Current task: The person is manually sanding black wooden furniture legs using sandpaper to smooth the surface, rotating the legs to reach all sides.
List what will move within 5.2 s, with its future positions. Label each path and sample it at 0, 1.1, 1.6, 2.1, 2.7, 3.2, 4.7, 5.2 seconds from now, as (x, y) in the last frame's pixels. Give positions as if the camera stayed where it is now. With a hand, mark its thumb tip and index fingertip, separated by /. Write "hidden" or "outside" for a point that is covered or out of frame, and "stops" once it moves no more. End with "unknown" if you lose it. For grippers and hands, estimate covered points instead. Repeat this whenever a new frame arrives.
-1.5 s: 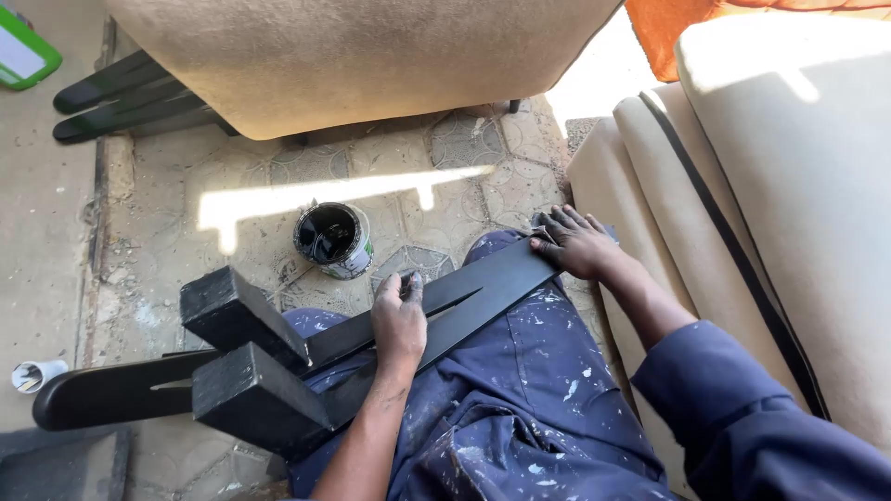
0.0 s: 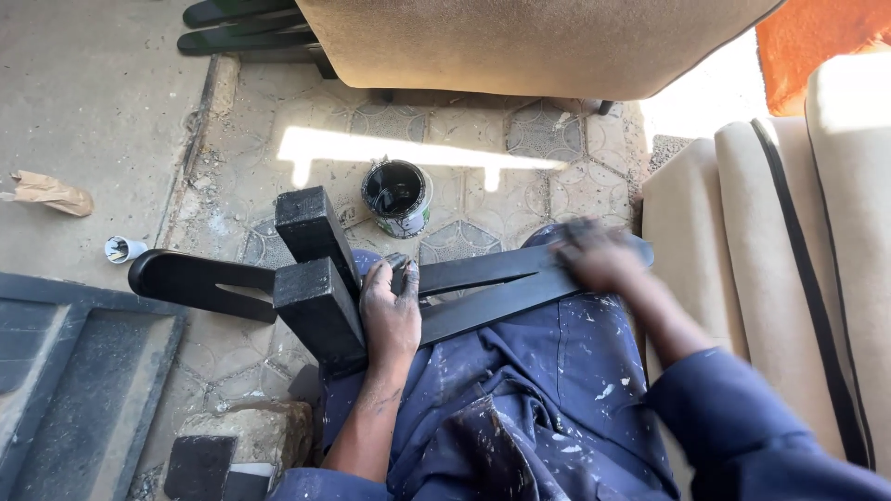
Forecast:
black forked wooden furniture leg: (439, 296) (442, 298) (443, 294) (445, 291) (457, 292) (449, 302) (422, 293) (442, 296)
gray sandpaper sheet: (582, 250) (479, 274) (621, 247) (435, 281) (596, 248) (432, 280) (476, 256) (431, 274)
left hand: (411, 271)/(407, 260) (425, 255)/(408, 252) (427, 259)/(408, 253) (420, 236)/(401, 229) (458, 301)/(416, 271) (420, 361)/(419, 325) (409, 365)/(390, 335) (423, 353)/(405, 332)
right hand: (561, 254)/(557, 242) (456, 289)/(466, 268) (621, 246)/(612, 236) (393, 319)/(392, 300) (569, 240)/(574, 227) (393, 287)/(397, 259) (452, 261)/(456, 233) (410, 287)/(407, 262)

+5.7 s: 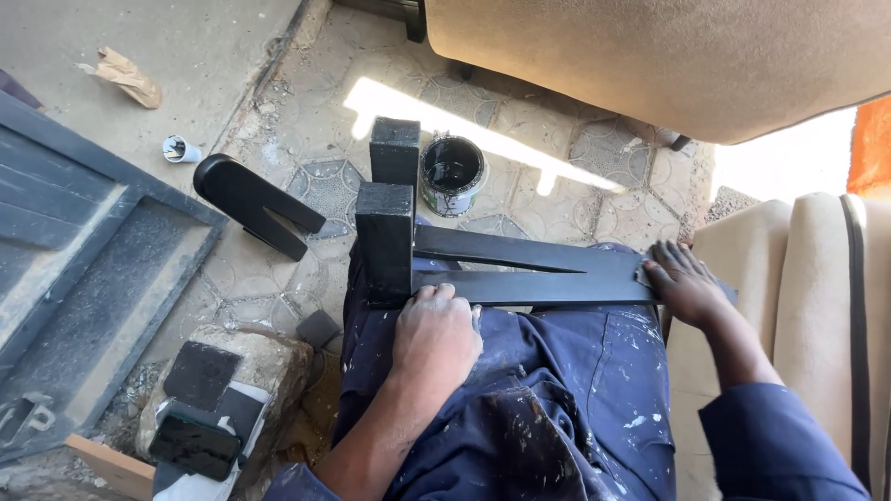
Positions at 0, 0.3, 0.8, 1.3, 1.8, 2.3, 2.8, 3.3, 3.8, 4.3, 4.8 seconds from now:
black forked wooden furniture leg: (508, 267) (512, 270) (506, 263) (505, 277) (502, 271) (508, 271) (501, 287) (501, 287) (504, 288) (522, 289) (523, 285)
gray sandpaper sheet: (663, 273) (533, 257) (652, 266) (635, 276) (582, 259) (619, 285) (585, 232) (560, 220) (545, 242) (530, 212) (551, 275)
left hand: (474, 313)/(462, 311) (481, 306)/(466, 313) (489, 275)/(475, 277) (482, 260)/(480, 265) (524, 262)/(530, 233) (523, 257)/(535, 238) (554, 220)/(555, 246) (562, 229)/(560, 234) (568, 243)/(534, 221) (567, 237)/(530, 202) (544, 282)/(544, 278)
right hand: (641, 261)/(654, 243) (525, 266)/(513, 254) (630, 251)/(632, 240) (619, 262)/(622, 244) (558, 251)/(556, 235) (582, 326)/(607, 270) (595, 237)/(602, 231) (573, 248)/(577, 235) (614, 257)/(614, 243) (613, 255)/(610, 241) (598, 259)/(594, 254)

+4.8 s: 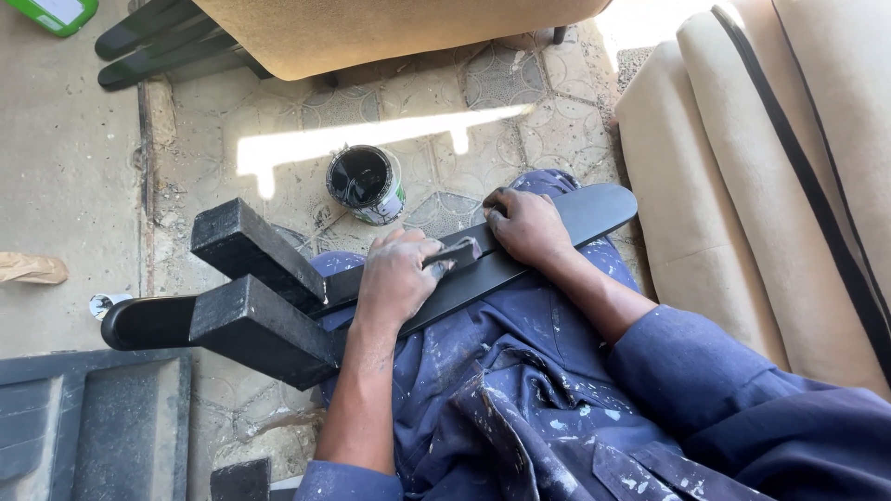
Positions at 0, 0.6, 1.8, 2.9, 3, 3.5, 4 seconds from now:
black forked wooden furniture leg: (425, 283) (422, 281) (423, 273) (413, 283) (413, 282) (413, 280) (401, 278)
gray sandpaper sheet: (452, 253) (468, 248) (451, 259) (468, 246) (461, 245) (466, 234) (551, 191)
left hand: (450, 263)/(447, 260) (468, 264)/(460, 257) (445, 258)/(454, 258) (458, 252)/(447, 234) (465, 253)/(447, 231) (456, 273)/(428, 241) (459, 285)/(433, 268)
right hand: (489, 213)/(487, 208) (493, 210)/(487, 216) (489, 215)/(484, 217) (484, 219)/(484, 218) (475, 243)/(481, 234) (499, 212)/(497, 211) (554, 143)/(560, 138)

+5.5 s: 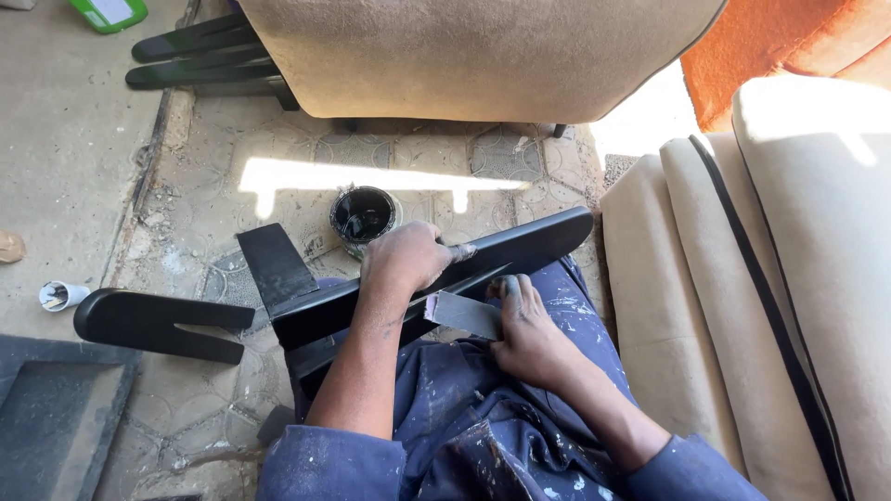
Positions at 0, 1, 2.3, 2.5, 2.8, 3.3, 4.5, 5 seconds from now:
gray sandpaper sheet: (465, 315) (520, 278) (528, 270) (531, 270) (531, 241) (535, 237) (457, 308) (478, 286)
left hand: (440, 257)/(445, 268) (446, 246)/(443, 258) (455, 246)/(447, 254) (463, 249)/(447, 241) (487, 230)/(430, 194) (486, 225)/(429, 187) (444, 246)/(439, 242) (457, 249)/(438, 244)
right hand: (498, 347)/(495, 296) (515, 284)/(517, 289) (524, 276)/(523, 277) (523, 276)/(525, 279) (543, 259)/(539, 239) (546, 259)/(549, 226) (485, 341)/(485, 306) (499, 293)/(491, 282)

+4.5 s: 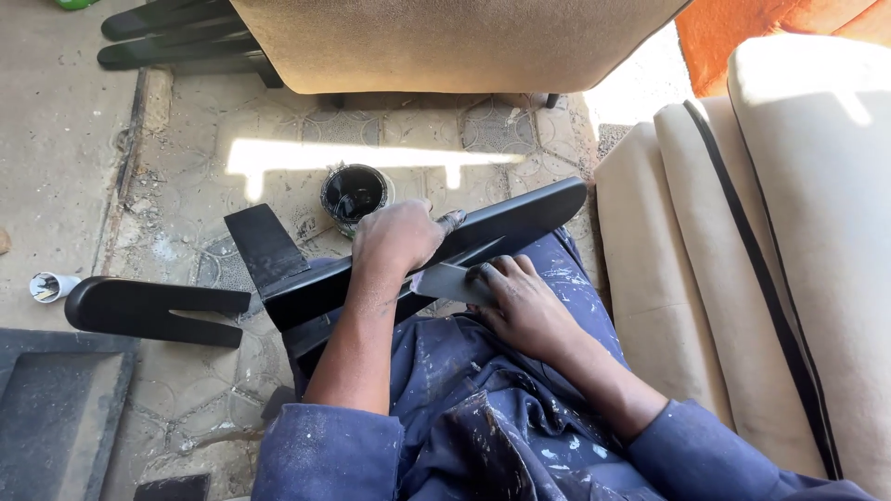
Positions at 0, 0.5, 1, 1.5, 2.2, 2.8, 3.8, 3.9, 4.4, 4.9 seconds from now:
gray sandpaper sheet: (452, 284) (473, 261) (485, 262) (456, 285) (467, 279) (490, 267) (490, 271) (464, 281) (469, 276) (483, 272)
left hand: (436, 221)/(432, 216) (450, 224)/(430, 220) (450, 230)/(430, 224) (441, 241)/(427, 224) (434, 247)/(436, 227) (451, 242)/(456, 246) (457, 238)/(460, 236) (462, 236)/(465, 235) (459, 235)/(462, 238) (490, 225)/(466, 222)
right hand: (481, 315)/(480, 281) (494, 267)/(486, 257) (498, 267)/(494, 268) (485, 302)/(458, 282) (485, 282)/(467, 279) (509, 269)/(493, 264) (511, 285)/(492, 268) (490, 295)/(459, 276) (486, 287)/(466, 275) (499, 287)/(479, 272)

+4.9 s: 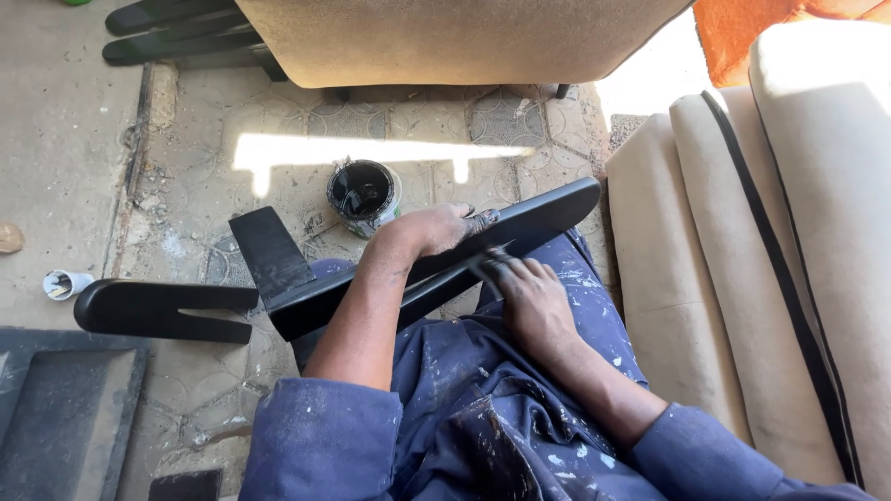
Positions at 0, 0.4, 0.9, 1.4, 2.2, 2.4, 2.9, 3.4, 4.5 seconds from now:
gray sandpaper sheet: (489, 267) (469, 272) (451, 285) (492, 269) (531, 277) (534, 282) (496, 272) (493, 263) (471, 281)
left hand: (495, 220)/(472, 217) (471, 225)/(471, 216) (469, 218)/(462, 208) (458, 230)/(469, 218) (461, 229)/(468, 237) (463, 228)/(469, 238) (471, 220)/(460, 232) (462, 226)/(466, 230) (478, 239)/(463, 247)
right hand: (505, 282)/(484, 267) (495, 285)/(467, 275) (476, 293)/(466, 296) (518, 251)/(527, 257) (515, 270)/(523, 273) (519, 264)/(520, 272) (523, 295)/(514, 281) (513, 286)/(496, 265) (511, 291)/(486, 275)

